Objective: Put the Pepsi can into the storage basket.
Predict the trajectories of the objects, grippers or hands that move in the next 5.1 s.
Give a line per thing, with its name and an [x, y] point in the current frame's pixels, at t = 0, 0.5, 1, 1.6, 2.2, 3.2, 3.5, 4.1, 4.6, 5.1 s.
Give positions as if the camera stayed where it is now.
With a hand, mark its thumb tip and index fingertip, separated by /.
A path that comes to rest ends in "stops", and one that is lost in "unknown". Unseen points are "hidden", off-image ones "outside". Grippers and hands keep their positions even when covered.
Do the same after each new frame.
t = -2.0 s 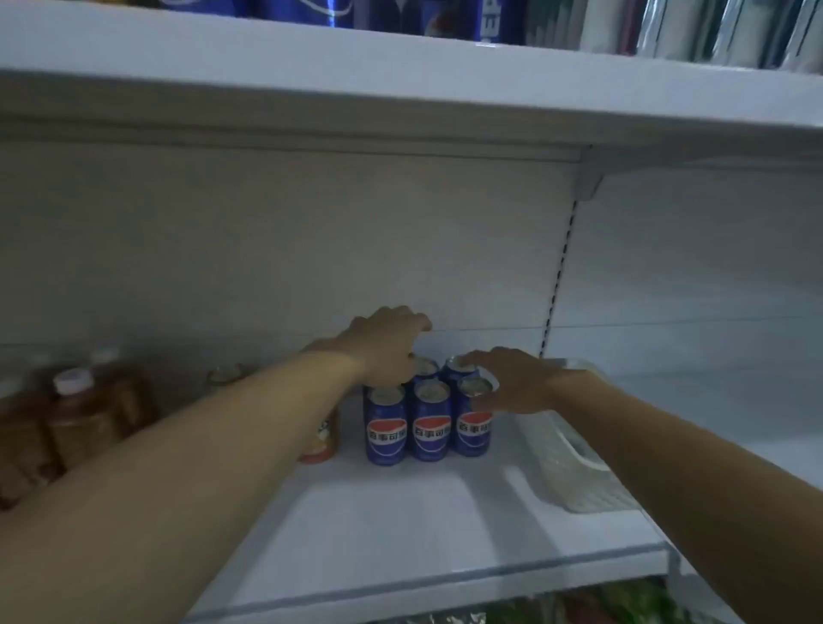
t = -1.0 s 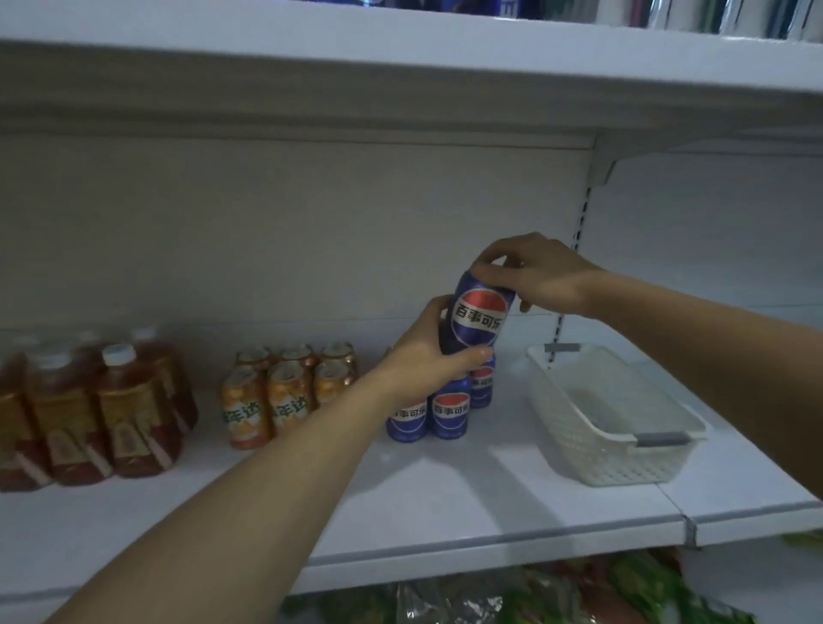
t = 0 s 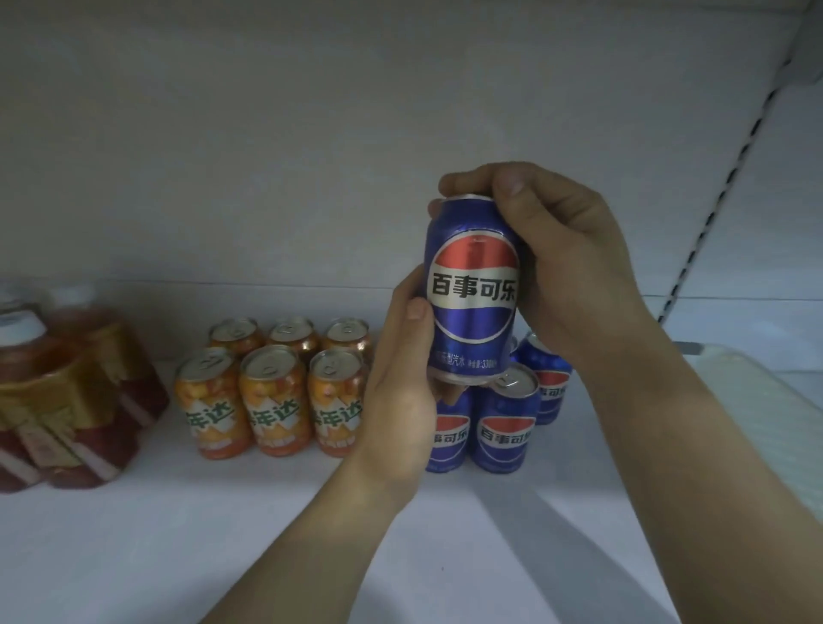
blue Pepsi can: [472, 288] [438, 307] [464, 331] [453, 337] [466, 350] [443, 325] [450, 332] [449, 337] [450, 334] [434, 335]
left hand: [431, 307]/[450, 270] [392, 323]/[421, 296] [422, 333]/[497, 338] [493, 374]/[431, 315] [501, 396]/[452, 314] [485, 376]/[408, 306] [500, 386]/[424, 305] [512, 408]/[417, 310] [480, 391]/[424, 316] [488, 394]/[397, 310]
right hand: [501, 188]/[466, 189] [465, 221]/[428, 217] [470, 234]/[434, 243] [445, 237]/[421, 253] [443, 253]/[428, 255] [444, 242]/[411, 232] [444, 249]/[415, 248] [438, 241]/[412, 242] [432, 245]/[418, 238] [428, 252]/[399, 247]

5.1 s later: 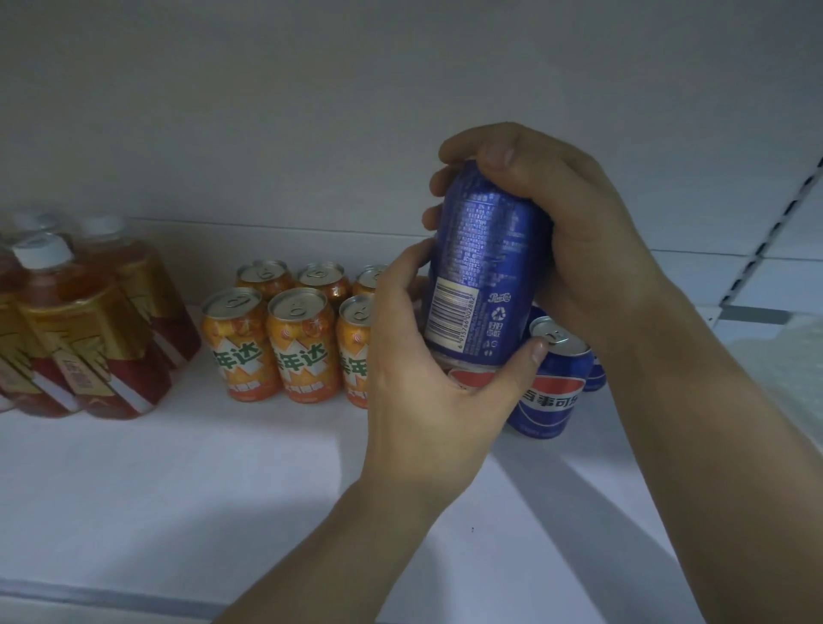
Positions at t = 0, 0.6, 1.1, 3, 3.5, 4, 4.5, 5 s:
blue Pepsi can: [485, 266] [487, 262] [485, 251] [549, 255] [503, 280] [502, 265] [508, 231] [579, 264]
left hand: [543, 342]/[440, 241] [548, 337]/[452, 251] [532, 341]/[447, 256] [423, 266]/[523, 359] unknown
right hand: [482, 167]/[446, 164] [483, 166]/[457, 162] [490, 154]/[462, 155] [564, 135]/[501, 171] [521, 177]/[482, 235] [510, 189]/[484, 191] [478, 282]/[486, 171] [532, 346]/[560, 190]

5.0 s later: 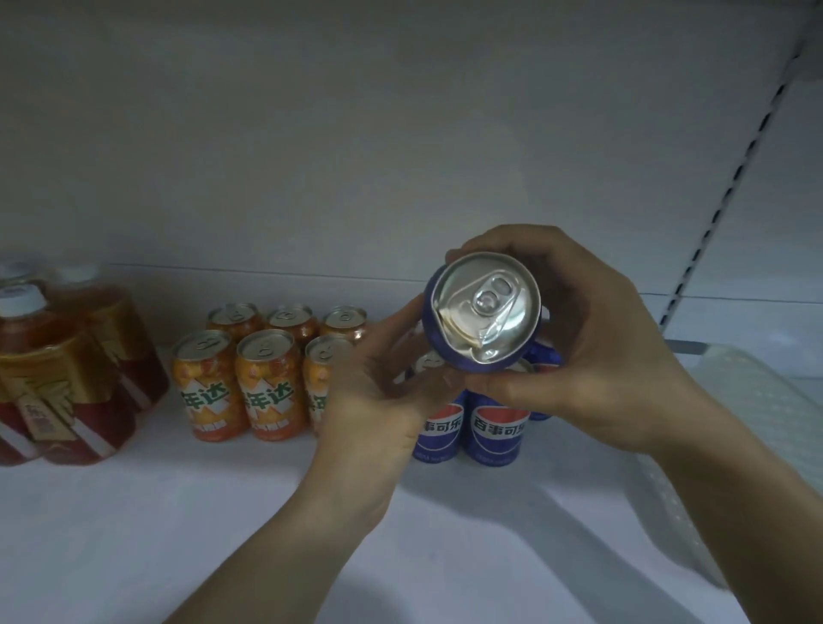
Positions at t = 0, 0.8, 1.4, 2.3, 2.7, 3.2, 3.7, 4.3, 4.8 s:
blue Pepsi can: [484, 313] [775, 353] [652, 395] [686, 391] stops
blue Pepsi can: [545, 376] [545, 376] [545, 376] [542, 374] [571, 251] [422, 271] [429, 258] [429, 255] [458, 256]
left hand: [465, 374]/[446, 302] [698, 400]/[653, 376] [669, 405]/[653, 371] [491, 317]/[511, 291] [509, 318]/[490, 248] [467, 348]/[429, 261] [467, 325]/[432, 251] [476, 326]/[412, 241] [431, 284]/[441, 271]
right hand: [465, 378]/[479, 251] [752, 400]/[727, 319] [647, 424]/[619, 368] [523, 347]/[524, 316] [577, 182]/[563, 167] [460, 189]/[422, 191] [462, 183]/[439, 181] [474, 179]/[440, 181] [491, 177]/[453, 184]

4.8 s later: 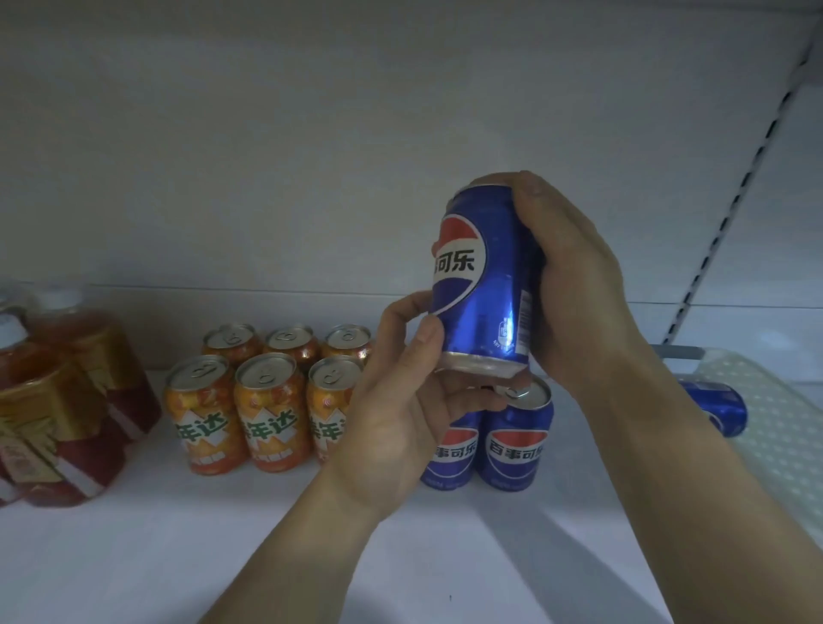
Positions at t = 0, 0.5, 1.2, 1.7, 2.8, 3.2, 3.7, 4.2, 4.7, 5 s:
blue Pepsi can: [486, 280] [474, 287] [473, 289] [461, 306] [494, 293] [470, 301] [482, 300] [470, 300] [479, 287] [472, 292]
left hand: [456, 311]/[456, 290] [536, 378]/[439, 278] [459, 319]/[435, 289] [500, 384]/[432, 284] [541, 377]/[445, 284] [491, 377]/[427, 307] [529, 371]/[441, 297] [508, 362]/[440, 297] [501, 350]/[444, 293] [524, 365]/[449, 295]
right hand: [512, 193]/[469, 200] [511, 195]/[465, 203] [503, 206]/[472, 206] [481, 226]/[458, 229] [519, 211]/[492, 209] [493, 217]/[471, 217] [493, 222]/[477, 214] [496, 228]/[468, 218] [517, 216]/[480, 207] [507, 217]/[475, 210]

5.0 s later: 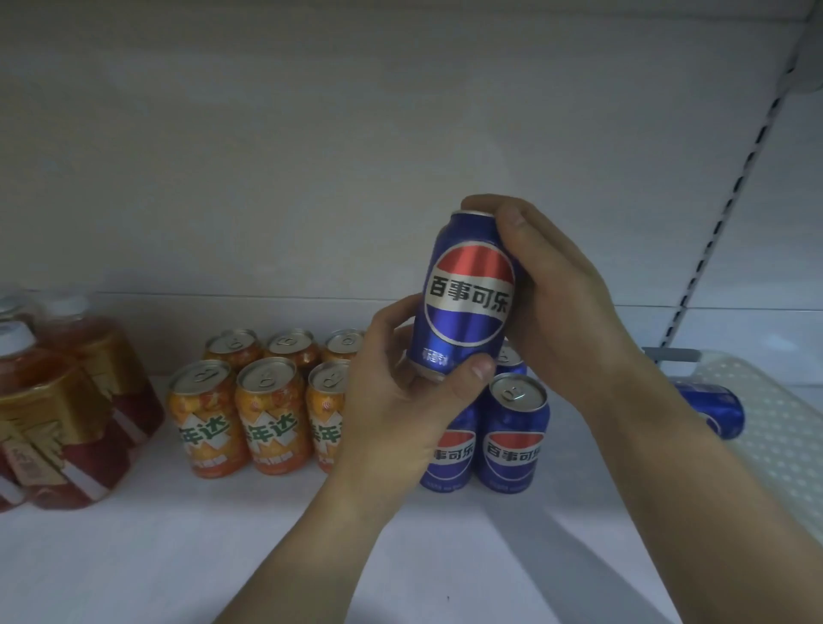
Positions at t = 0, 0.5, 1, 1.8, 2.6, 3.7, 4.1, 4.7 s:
blue Pepsi can: [465, 296] [454, 288] [421, 293] [435, 303] [471, 295] [576, 338] [554, 382] [551, 391]
left hand: [516, 366]/[444, 299] [481, 358]/[426, 288] [417, 348]/[389, 280] [484, 346]/[389, 262] [496, 364]/[447, 287] [520, 406]/[525, 379] [513, 410]/[518, 380] [511, 415]/[519, 378]
right hand: [500, 222]/[469, 216] [455, 259]/[451, 221] [404, 353]/[412, 242] [478, 239]/[449, 261] [478, 250]/[494, 197] [562, 326]/[568, 252] [548, 367]/[537, 301] [546, 376]/[534, 308]

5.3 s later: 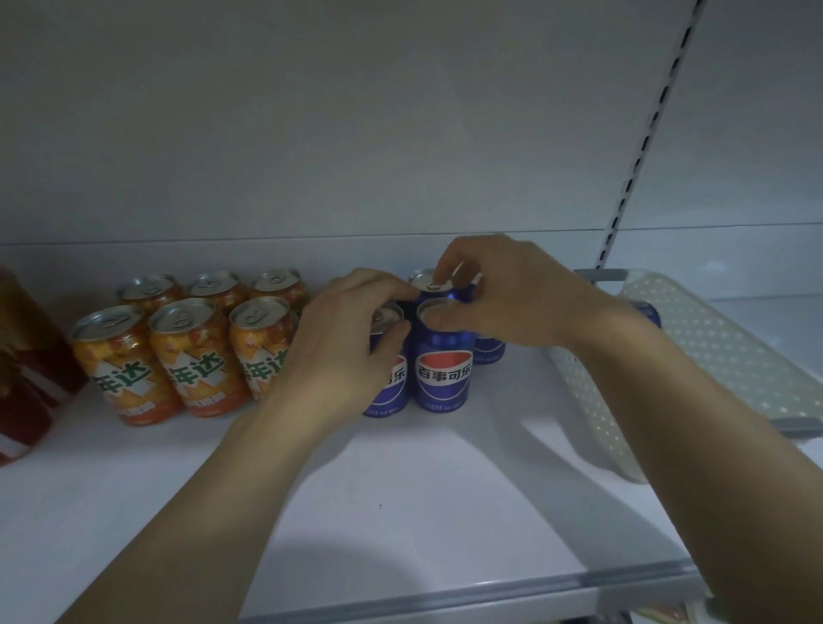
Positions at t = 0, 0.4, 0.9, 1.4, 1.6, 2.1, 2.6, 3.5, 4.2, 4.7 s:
blue Pepsi can: [444, 359] [453, 350] [434, 254] [389, 233] [379, 227] [408, 225] [401, 237] [422, 215] [418, 215] [411, 215]
left hand: [398, 324]/[415, 293] [408, 332]/[415, 301] [474, 327]/[408, 215] [446, 309]/[350, 203] [438, 297]/[340, 199] [415, 269]/[392, 224] [448, 296]/[357, 225] [420, 263]/[407, 220] [446, 277]/[379, 213] [426, 286]/[369, 222]
right hand: [424, 315]/[435, 281] [439, 319]/[444, 288] [445, 152]/[426, 158] [385, 120]/[358, 120] [380, 116]/[344, 115] [411, 115]/[377, 115] [414, 118]/[385, 122] [428, 109]/[399, 116] [424, 114]/[401, 116] [415, 115]/[395, 122]

